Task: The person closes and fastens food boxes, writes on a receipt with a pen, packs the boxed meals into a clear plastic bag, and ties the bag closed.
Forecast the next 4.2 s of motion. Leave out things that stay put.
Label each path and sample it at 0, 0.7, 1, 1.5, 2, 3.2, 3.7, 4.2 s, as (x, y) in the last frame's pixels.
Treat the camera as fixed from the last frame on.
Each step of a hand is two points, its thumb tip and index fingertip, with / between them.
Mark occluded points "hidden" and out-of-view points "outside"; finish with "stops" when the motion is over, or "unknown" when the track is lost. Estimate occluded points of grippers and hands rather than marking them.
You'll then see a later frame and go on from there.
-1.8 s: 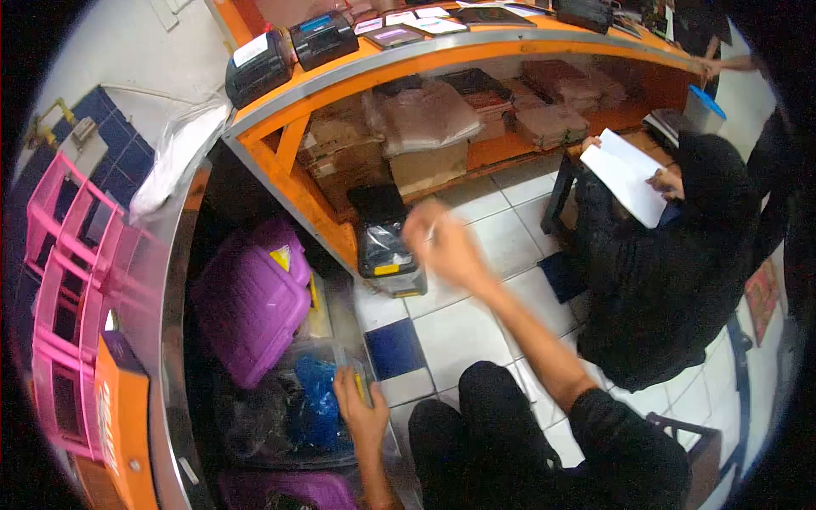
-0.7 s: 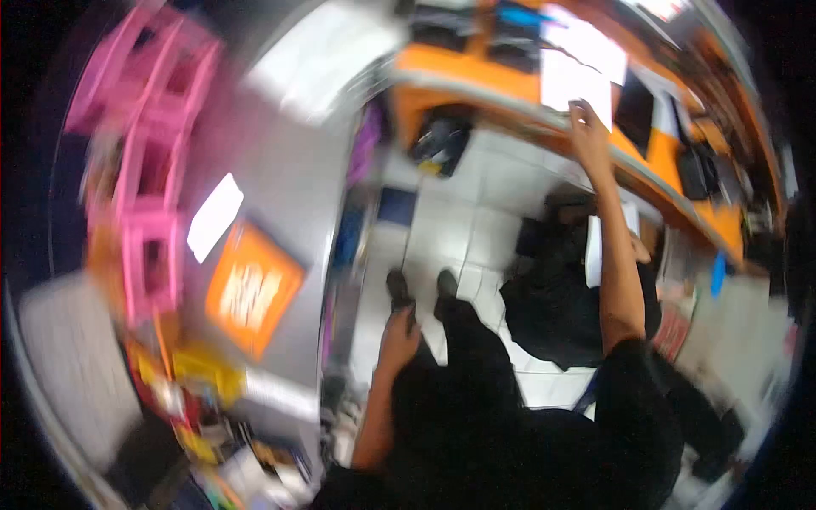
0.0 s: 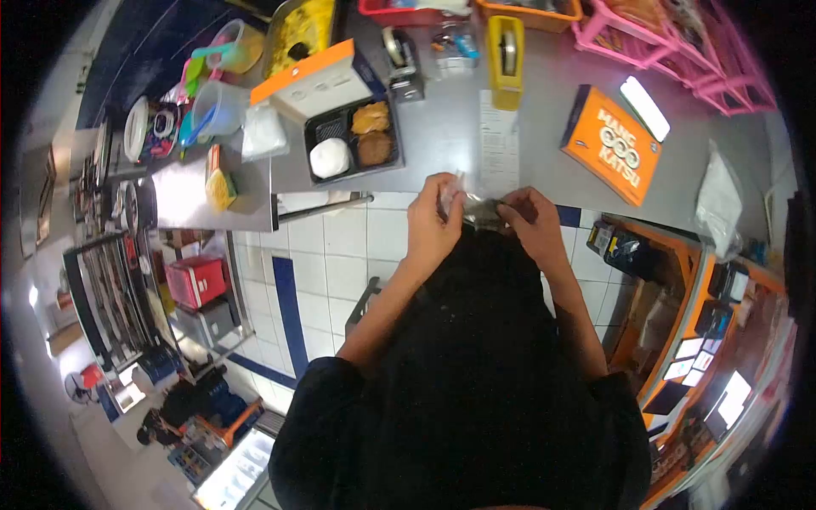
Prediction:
clear packet of green sauce: (479, 209) (328, 131) (337, 131) (335, 128) (328, 131) stops
left hand: (459, 196)/(453, 180) (320, 130)/(321, 121) (328, 130)/(326, 129) (329, 124)/(329, 122) (308, 157)/(311, 161) (302, 170)/(306, 171) (299, 176)/(303, 178) (299, 175)/(303, 177)
right hand: (501, 207)/(504, 200) (372, 181)/(372, 178) (388, 184)/(390, 180) (403, 153)/(409, 147) (396, 145)/(408, 142) (692, 37)/(695, 38) (675, 27)/(674, 27) (689, 24)/(690, 27)

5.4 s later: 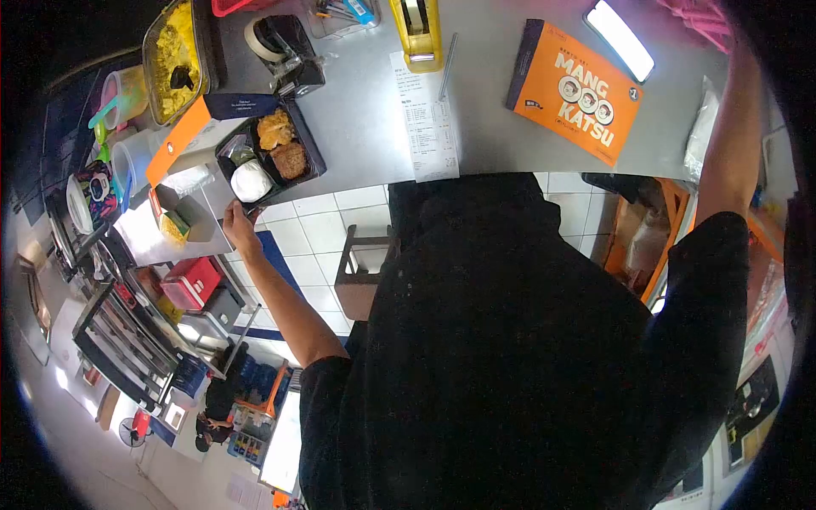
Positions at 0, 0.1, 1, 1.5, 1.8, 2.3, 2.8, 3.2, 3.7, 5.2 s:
clear packet of brown sauce: hidden hidden hidden (500, 77) (428, 123) (219, 166) (242, 149) (234, 153) stops
small orange sauce sachet: hidden hidden hidden hidden hidden hidden (320, 150) (285, 185) (282, 190) (273, 204)
left hand: (234, 201)/(239, 197) (235, 201)/(239, 197) (219, 188)/(202, 182) (491, 79)/(490, 64) (407, 127)/(412, 124) (208, 186)/(212, 178) (226, 161)/(222, 150) (268, 224)/(261, 205) (277, 220)/(266, 203) (267, 231)/(256, 212)

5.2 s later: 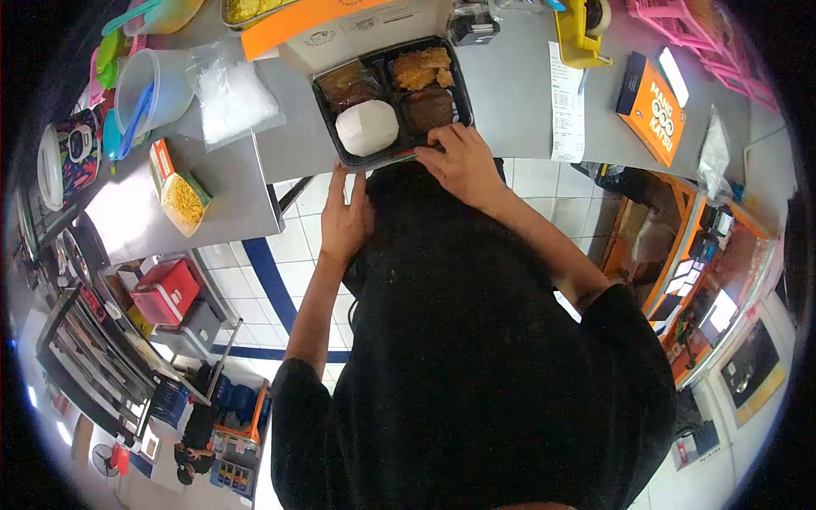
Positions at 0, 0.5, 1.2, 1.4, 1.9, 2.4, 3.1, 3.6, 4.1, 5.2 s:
light blue pen: (583, 82) (583, 82) (583, 82) (583, 82) (593, 79) (605, 136) (603, 139) (603, 141) (602, 142) (604, 92)
left hand: (364, 198)/(362, 167) (345, 164)/(337, 152) (298, 157)/(304, 152) (330, 146)/(328, 145) (564, 154)/(575, 136) (557, 158)/(573, 142) (556, 160)/(572, 142) (559, 160)/(574, 142) (557, 161)/(573, 143) (541, 150)/(549, 125)
right hand: (428, 161)/(425, 153) (472, 130)/(474, 118) (526, 110)/(517, 121) (585, 99)/(590, 104) (584, 97)/(593, 102) (582, 126)/(588, 123) (580, 127)/(588, 128) (580, 130)/(588, 131) (580, 133)/(588, 133) (599, 101)/(609, 94)

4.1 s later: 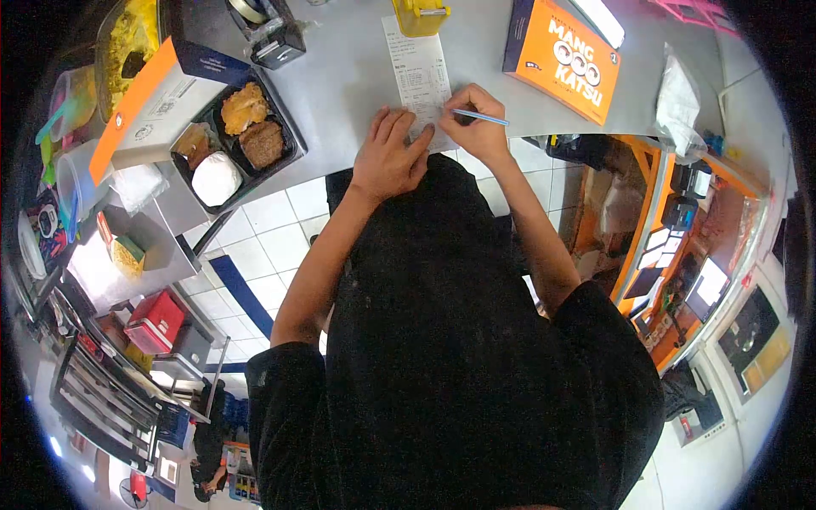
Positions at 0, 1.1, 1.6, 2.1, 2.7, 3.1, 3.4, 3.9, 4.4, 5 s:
orange Mang Katsu meal box: (217, 131) (217, 131) (214, 131) (208, 142) (237, 151) (243, 150) (243, 149) (243, 152) (241, 152) (229, 152)
light blue pen: (478, 116) (473, 52) (483, 73) stops
left hand: (421, 154)/(432, 128) (370, 154)/(366, 124) (156, 144)/(150, 147) (146, 183)/(148, 175) (185, 202)/(185, 176) (225, 219)/(219, 178) (252, 208)/(238, 161) unknown
right hand: (444, 113)/(455, 109) (467, 65)/(483, 52) (204, 83)/(218, 43) (218, 77)/(211, 63) (278, 119)/(255, 98) (312, 160)/(304, 148) (307, 170)/(306, 154) (311, 162)/(313, 153) (311, 163)/(312, 151) (299, 144)/(297, 134)

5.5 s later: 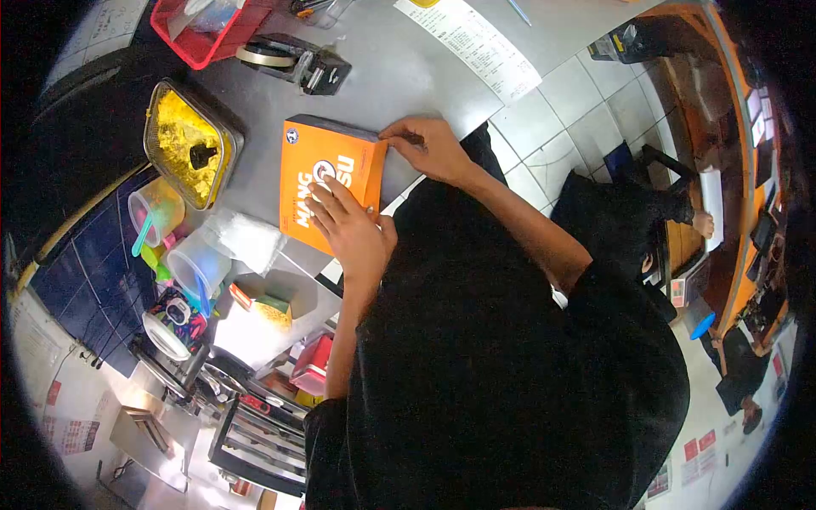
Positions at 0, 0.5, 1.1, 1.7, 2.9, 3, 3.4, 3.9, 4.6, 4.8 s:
orange Mang Katsu meal box: (330, 181) (332, 181) (335, 181) (337, 187) (340, 196) (348, 204) (348, 193) (357, 192) stops
left hand: (376, 218)/(327, 180) (379, 216)/(330, 179) (377, 213)/(331, 177) (373, 214)/(329, 180) (371, 238)/(358, 193) (371, 255)/(365, 215) (371, 248)/(372, 209) (379, 247)/(395, 222) (382, 237)/(390, 224) (387, 237)/(395, 227)
right hand: (392, 141)/(385, 133) (370, 154)/(388, 143) (370, 156)/(394, 142) (357, 157)/(377, 156) (375, 154)/(389, 147) (374, 197)/(383, 184) (372, 239)/(383, 211) (381, 234)/(387, 222) (386, 235)/(393, 226) (387, 236)/(395, 227)

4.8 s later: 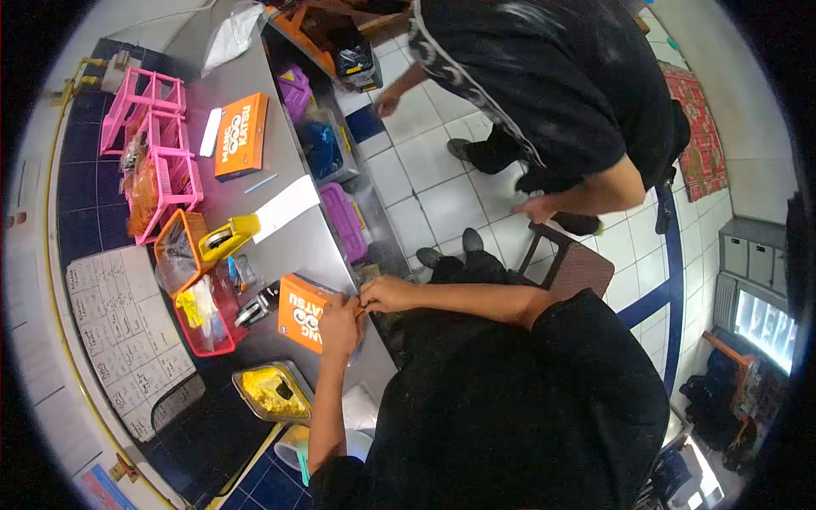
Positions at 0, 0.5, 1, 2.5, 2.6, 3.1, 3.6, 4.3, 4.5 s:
orange Mang Katsu meal box: (314, 314) (316, 312) (316, 312) (316, 316) (316, 315) (317, 316) (315, 319) (309, 338) (313, 340)
left hand: (362, 313)/(357, 305) (361, 313)/(357, 303) (363, 315)/(362, 300) (363, 320)/(357, 307) (363, 319)/(356, 306) (368, 325)/(358, 307) (368, 317)/(357, 300) (344, 317)/(312, 314) (344, 315)/(313, 313)
right hand: (369, 314)/(367, 306) (366, 312)/(362, 305) (364, 309)/(362, 303) (364, 317)/(363, 307) (366, 316)/(364, 307) (363, 316)/(363, 307) (366, 309)/(363, 301) (297, 307)/(282, 297) (298, 311)/(284, 300)

